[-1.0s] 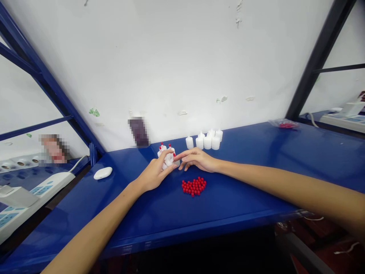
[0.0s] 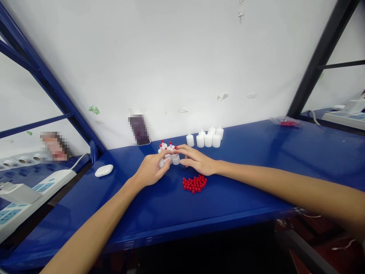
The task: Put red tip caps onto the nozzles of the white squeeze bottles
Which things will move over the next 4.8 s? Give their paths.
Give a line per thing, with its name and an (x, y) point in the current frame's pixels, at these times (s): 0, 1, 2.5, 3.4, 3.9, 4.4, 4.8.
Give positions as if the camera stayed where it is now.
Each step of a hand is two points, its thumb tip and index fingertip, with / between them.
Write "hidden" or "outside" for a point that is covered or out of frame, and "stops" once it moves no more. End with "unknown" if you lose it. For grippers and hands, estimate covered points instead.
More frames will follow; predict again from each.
white squeeze bottle: (163, 162) (167, 167) (168, 167) (171, 169) stops
left hand: (170, 160)/(173, 154) (175, 166)/(171, 171) (174, 167)/(171, 171) (178, 171)/(181, 159) (174, 171)/(182, 156) (176, 174)/(180, 170) (177, 172)/(181, 169)
right hand: (179, 162)/(170, 154) (182, 178)/(181, 178) (184, 174)/(183, 173) (181, 168)/(181, 163) (180, 169)/(180, 166) (180, 172)/(187, 174) (179, 169)/(186, 173)

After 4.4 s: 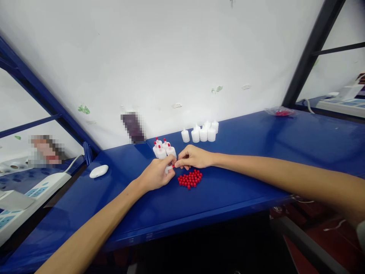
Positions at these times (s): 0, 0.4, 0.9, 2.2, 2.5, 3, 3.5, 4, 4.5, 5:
left hand: (171, 171)/(174, 167) (172, 169)/(175, 166) (172, 164)/(173, 155) (171, 164)/(164, 168) (168, 161)/(163, 167) (171, 169)/(169, 169) (173, 173)/(172, 166) (174, 174)/(176, 166) (174, 170)/(173, 161) (174, 169)/(171, 162)
right hand: (174, 169)/(182, 170) (173, 166)/(181, 170) (176, 163)/(170, 165) (179, 177)/(181, 176) (177, 172)/(176, 172) (176, 169)/(174, 168) (176, 170)/(171, 171) (176, 175)/(176, 170) (176, 171)/(172, 169) (178, 164)/(179, 161)

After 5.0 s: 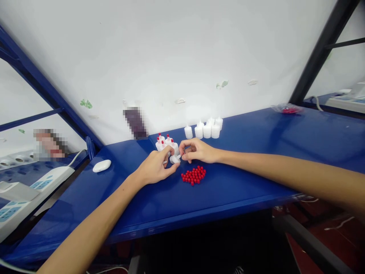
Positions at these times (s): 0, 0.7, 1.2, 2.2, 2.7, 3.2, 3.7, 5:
white squeeze bottle: (188, 132) (188, 132) (187, 134) (169, 156) (165, 154) (166, 162) (167, 162) (171, 167)
left hand: (178, 165)/(175, 157) (176, 155)/(172, 150) (172, 155)/(169, 153) (176, 165)/(173, 140) (174, 154)/(173, 136) (177, 168)/(174, 168) (176, 167)/(175, 166) (178, 172)/(176, 168)
right hand: (182, 160)/(183, 156) (188, 146)/(179, 136) (189, 144)/(183, 130) (176, 162)/(161, 156) (174, 160)/(160, 151) (186, 170)/(185, 170) (181, 166)/(184, 169) (183, 165)/(183, 164)

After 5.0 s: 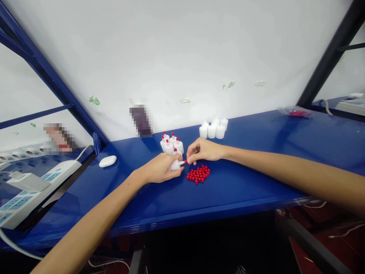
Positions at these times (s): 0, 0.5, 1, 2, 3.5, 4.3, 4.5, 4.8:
white squeeze bottle: (176, 165) (169, 152) (169, 150) (182, 152) (175, 147) hidden hidden hidden
white squeeze bottle: hidden hidden hidden (164, 153) (162, 153) (170, 159) (173, 163) (172, 162)
red tip cap: (185, 162) (176, 149) (176, 149) hidden hidden hidden hidden hidden
left hand: (182, 170)/(180, 167) (180, 157)/(175, 150) (179, 154)/(177, 139) (169, 152)/(173, 148) (168, 152)/(171, 150) (174, 160)/(178, 157) (178, 164)/(181, 161) (176, 162)/(179, 160)
right hand: (187, 164)/(188, 162) (184, 153)/(186, 161) (191, 161)/(173, 148) (185, 161)/(172, 148) (177, 146)/(172, 143) (214, 170)/(210, 167) (214, 173)/(209, 171) (213, 175)/(212, 175)

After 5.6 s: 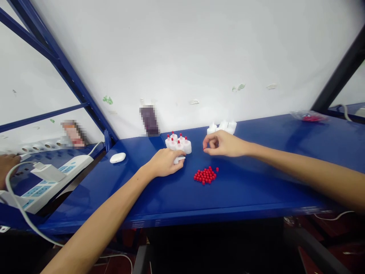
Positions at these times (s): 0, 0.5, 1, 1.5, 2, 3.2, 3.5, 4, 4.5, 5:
white squeeze bottle: (179, 160) (181, 161) (186, 161) (188, 165) (187, 163) (184, 165) (187, 163) stops
left hand: (183, 162)/(186, 156) (187, 162)/(191, 154) (190, 162)/(187, 164) (190, 166)/(187, 169) (193, 164)/(191, 156) (191, 166)/(194, 157) (193, 165)/(192, 164) (191, 165)/(194, 160) stops
right hand: (206, 153)/(206, 152) (202, 154)/(199, 149) (194, 162)/(194, 160) (197, 167)/(198, 163) (196, 162)/(194, 162) (208, 161)/(207, 160) (199, 161)/(194, 159) (196, 164)/(196, 161) stops

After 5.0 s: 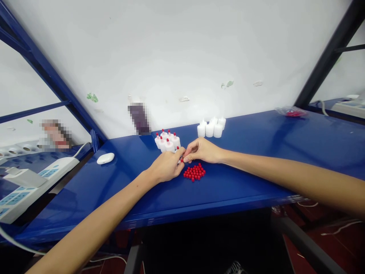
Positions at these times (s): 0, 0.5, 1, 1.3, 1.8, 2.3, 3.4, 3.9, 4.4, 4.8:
white squeeze bottle: (177, 160) (176, 159) (184, 148) (180, 146) hidden hidden hidden hidden hidden hidden
white squeeze bottle: hidden hidden hidden hidden (170, 155) (165, 156) (173, 161) (173, 161) (174, 164) (176, 164)
left hand: (182, 163)/(184, 159) (181, 162)/(184, 152) (181, 160)/(181, 146) (176, 156)/(177, 145) (175, 155)/(176, 151) (168, 159)/(172, 159) (179, 163)/(185, 146) (181, 161)/(179, 159) (177, 163)/(174, 166) (178, 166)/(175, 169)
right hand: (184, 162)/(185, 161) (184, 161)/(182, 162) (190, 144)/(187, 146) (188, 150)/(180, 145) (193, 151)/(184, 149) (205, 166)/(199, 167) (184, 157)/(182, 157) (185, 159)/(181, 158) (185, 161)/(183, 160) (186, 160)/(185, 163)

